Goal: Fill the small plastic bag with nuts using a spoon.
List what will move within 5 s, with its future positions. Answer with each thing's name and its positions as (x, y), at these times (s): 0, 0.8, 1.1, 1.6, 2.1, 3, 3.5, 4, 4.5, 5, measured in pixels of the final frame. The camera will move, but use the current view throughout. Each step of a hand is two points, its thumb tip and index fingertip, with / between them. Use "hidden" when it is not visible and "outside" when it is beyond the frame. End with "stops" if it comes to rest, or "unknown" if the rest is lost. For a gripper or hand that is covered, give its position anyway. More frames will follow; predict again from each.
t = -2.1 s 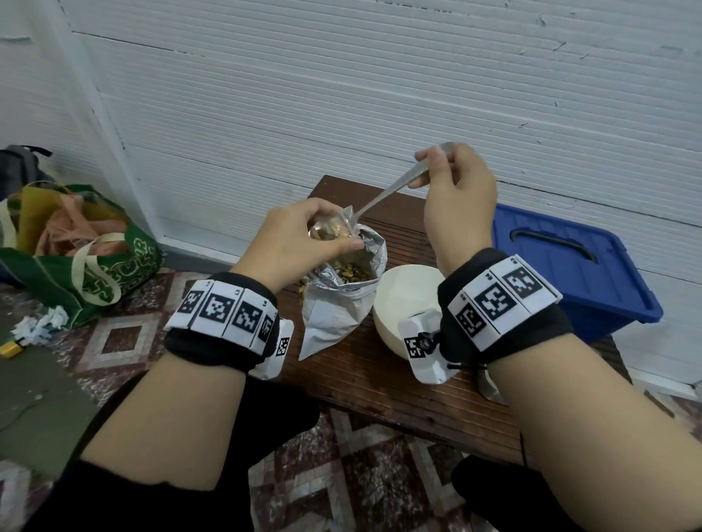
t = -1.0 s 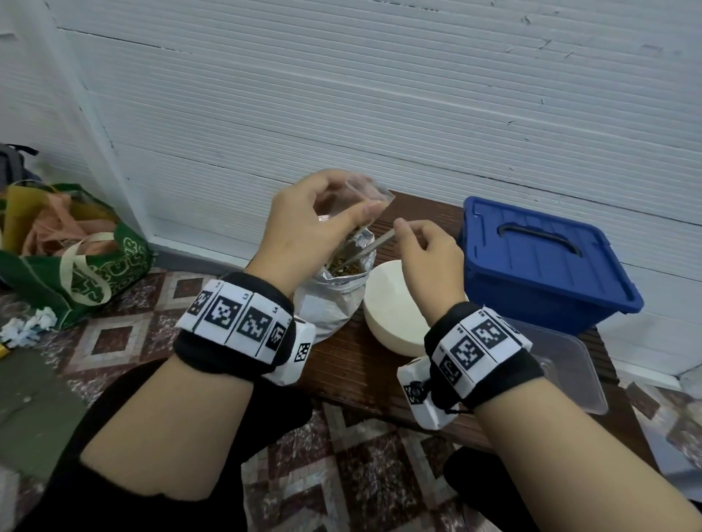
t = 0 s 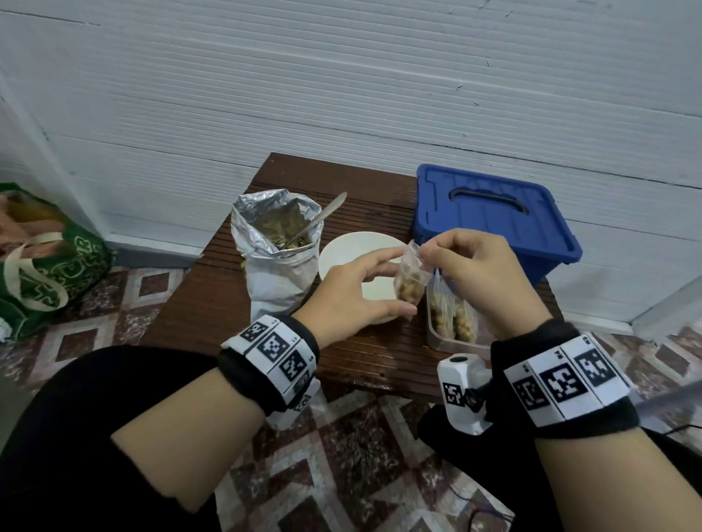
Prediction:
small clear plastic bag: (410, 276) (494, 263) (482, 288) (477, 312) hidden hidden hidden hidden hidden hidden
small clear plastic bag: hidden hidden hidden hidden hidden hidden (400, 242) (404, 250) (395, 274) (392, 277)
left hand: (415, 312)/(407, 251) (391, 282)/(384, 259) (381, 280)/(378, 264) (374, 274)/(374, 259) (357, 284)/(365, 259) (371, 282)/(367, 255) (379, 292)/(371, 262) (373, 270)/(370, 263) (381, 267)/(381, 274) (385, 271)/(376, 274)
right hand: (422, 247)/(418, 259) (503, 239)/(507, 253) (492, 274)/(492, 290) (473, 284)/(473, 301) (390, 284)/(392, 266) (387, 273)/(398, 254) (421, 246)/(424, 238) (435, 244)/(428, 231) (404, 253)/(400, 247) (407, 234)/(407, 254)

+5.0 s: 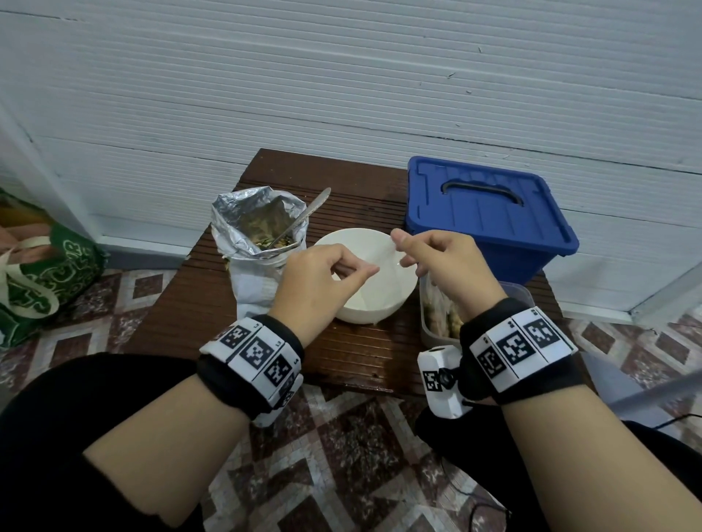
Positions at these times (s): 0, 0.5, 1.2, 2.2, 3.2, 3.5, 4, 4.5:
metal spoon: (299, 218) (299, 218) (299, 218) (299, 218) (299, 218) (299, 218) (299, 218) (268, 216)
small clear plastic bag: (382, 276) (385, 291) (378, 275) (366, 269) (365, 265) (356, 271) (351, 232) (199, 168)
left hand: (374, 270)/(365, 274) (386, 286)/(369, 287) (397, 299)/(377, 260) (395, 300)/(374, 241) (394, 295)/(374, 236) (391, 287)/(377, 249) (383, 248)/(360, 204) (239, 174)/(211, 148)
right hand: (396, 231)/(396, 251) (379, 250)/(393, 246) (385, 262)/(391, 246) (373, 263)/(384, 241) (376, 261)/(385, 243) (382, 253)/(390, 243) (397, 225)/(395, 233) (303, 189)/(312, 200)

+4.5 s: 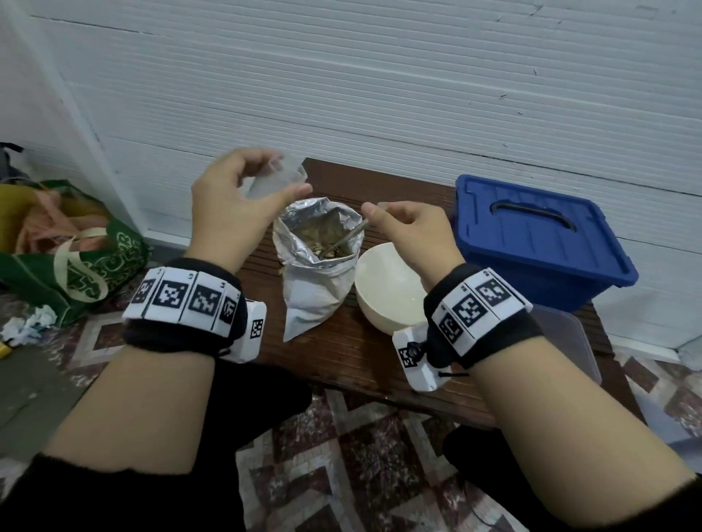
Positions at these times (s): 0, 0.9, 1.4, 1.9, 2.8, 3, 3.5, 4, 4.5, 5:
metal spoon: (353, 233) (342, 212) (360, 201) (347, 176) (353, 149) (318, 184) (317, 201) (356, 211) (369, 175) (340, 160)
small clear plastic bag: (274, 179) (292, 219) (287, 214) (305, 215) (296, 195) (298, 197) (297, 201) (293, 197) (298, 208) (310, 205)
left hand: (310, 187)/(285, 161) (325, 242)/(317, 208) (318, 233)/(307, 202) (333, 239)/(324, 207) (319, 197)/(304, 197) (323, 199)/(309, 201) (323, 203)/(311, 204) (321, 204)/(307, 196) (329, 228)/(314, 197) (346, 224)/(330, 196)
right hand: (365, 204)/(369, 214) (368, 214)/(359, 234) (434, 184)/(413, 201) (414, 165)/(397, 187) (436, 136)/(415, 146) (361, 183)/(350, 187) (351, 207)/(345, 222) (421, 194)/(400, 211) (446, 156)/(422, 176) (408, 138)/(387, 166)

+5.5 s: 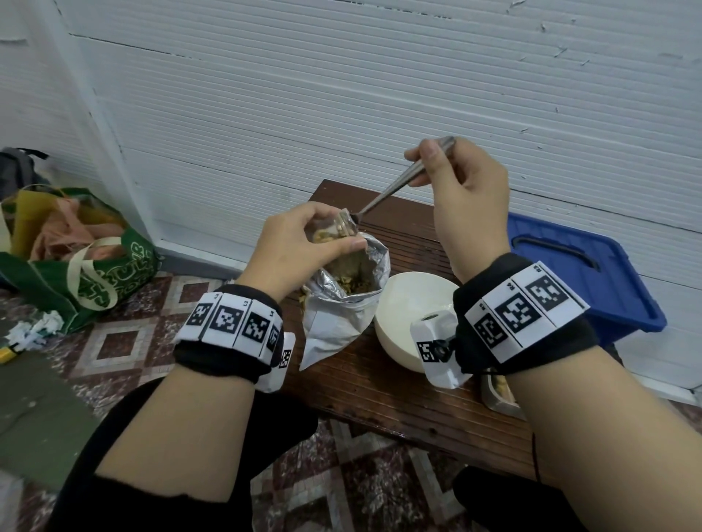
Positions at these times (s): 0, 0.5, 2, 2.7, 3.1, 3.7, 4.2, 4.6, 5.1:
metal spoon: (389, 191) (408, 209) (404, 250) (413, 205) (396, 200) (406, 224) (394, 250) (392, 253) (390, 256)
small clear plastic bag: (333, 231) (321, 222) (312, 218) (328, 232) (337, 233) (314, 208) (350, 214) (436, 247) (487, 319)
left hand: (366, 245)/(345, 219) (347, 229)/(328, 216) (343, 224)/(326, 213) (362, 253)/(346, 217) (372, 252)/(355, 217) (344, 204)/(332, 189) (376, 213)/(368, 192) (459, 248)/(456, 223) (487, 362)/(484, 288)
right hand: (430, 145)/(410, 163) (450, 169)/(432, 181) (455, 218)/(433, 234) (469, 162)/(441, 176) (441, 153)/(416, 173) (451, 175)/(432, 194) (414, 225)/(410, 236) (473, 231)/(468, 278) (516, 294)/(500, 316)

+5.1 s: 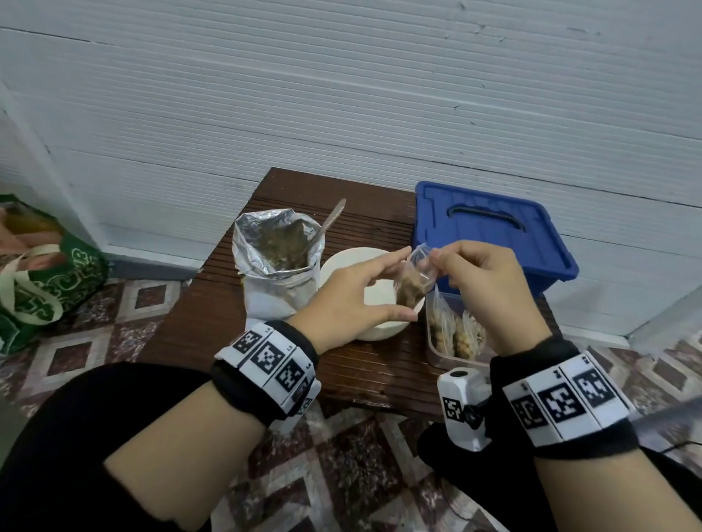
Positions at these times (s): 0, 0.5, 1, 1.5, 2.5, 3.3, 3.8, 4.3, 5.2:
small clear plastic bag: (415, 279) (405, 289) (508, 294) (495, 340) (480, 326) stops
small clear plastic bag: hidden hidden hidden hidden hidden hidden (396, 274) (390, 291) (389, 287)
left hand: (416, 318)/(411, 251) (415, 313)/(406, 274) (395, 294)/(392, 280) (381, 287)/(381, 276) (346, 295)/(360, 268) (365, 298)/(362, 263) (375, 285)/(356, 259) (399, 315)/(393, 263) (405, 327)/(399, 263)
right hand: (434, 251)/(421, 273) (409, 272)/(416, 278) (522, 270)/(522, 290) (483, 332)/(491, 346) (372, 316)/(376, 286) (397, 284)/(390, 291) (427, 281)/(418, 284) (406, 279)/(401, 282) (398, 275)/(398, 291)

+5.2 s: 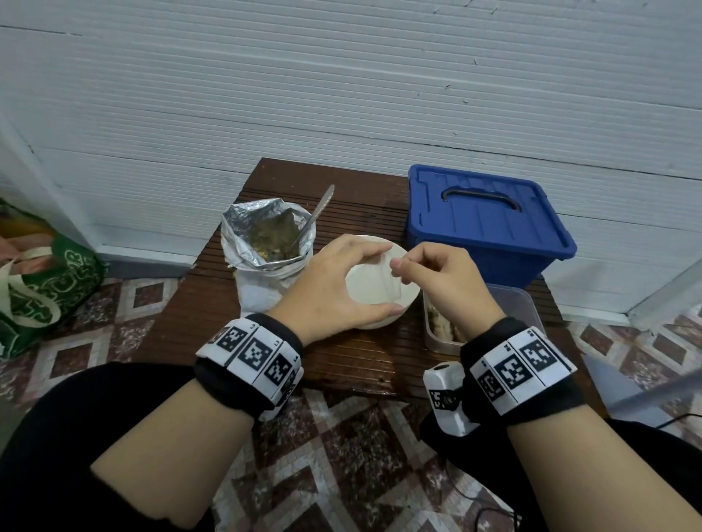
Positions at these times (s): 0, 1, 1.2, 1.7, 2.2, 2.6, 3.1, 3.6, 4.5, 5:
metal spoon: (311, 218) (311, 218) (311, 218) (299, 212) (268, 217) (292, 218) (303, 204) (304, 177) (275, 160) (259, 118)
small clear plastic bag: (384, 274) (369, 269) (354, 243) (235, 201) (248, 211) (248, 212) (216, 202) (246, 218) (256, 207) (243, 194)
left hand: (402, 313)/(392, 249) (389, 286)/(381, 250) (378, 246)/(366, 208) (261, 190)/(238, 168) (274, 209)/(256, 195) (274, 209)/(258, 197) (250, 215)/(234, 176) (273, 234)/(264, 197) (301, 225)/(298, 186) (273, 205)/(255, 172)
right hand: (392, 261)/(393, 277) (411, 236)/(406, 246) (413, 217)/(400, 229) (313, 188)/(318, 199) (296, 216)/(294, 222) (326, 199)/(310, 219) (377, 176)/(351, 188) (382, 148)/(353, 161) (357, 129)/(332, 151) (376, 92)/(349, 102)

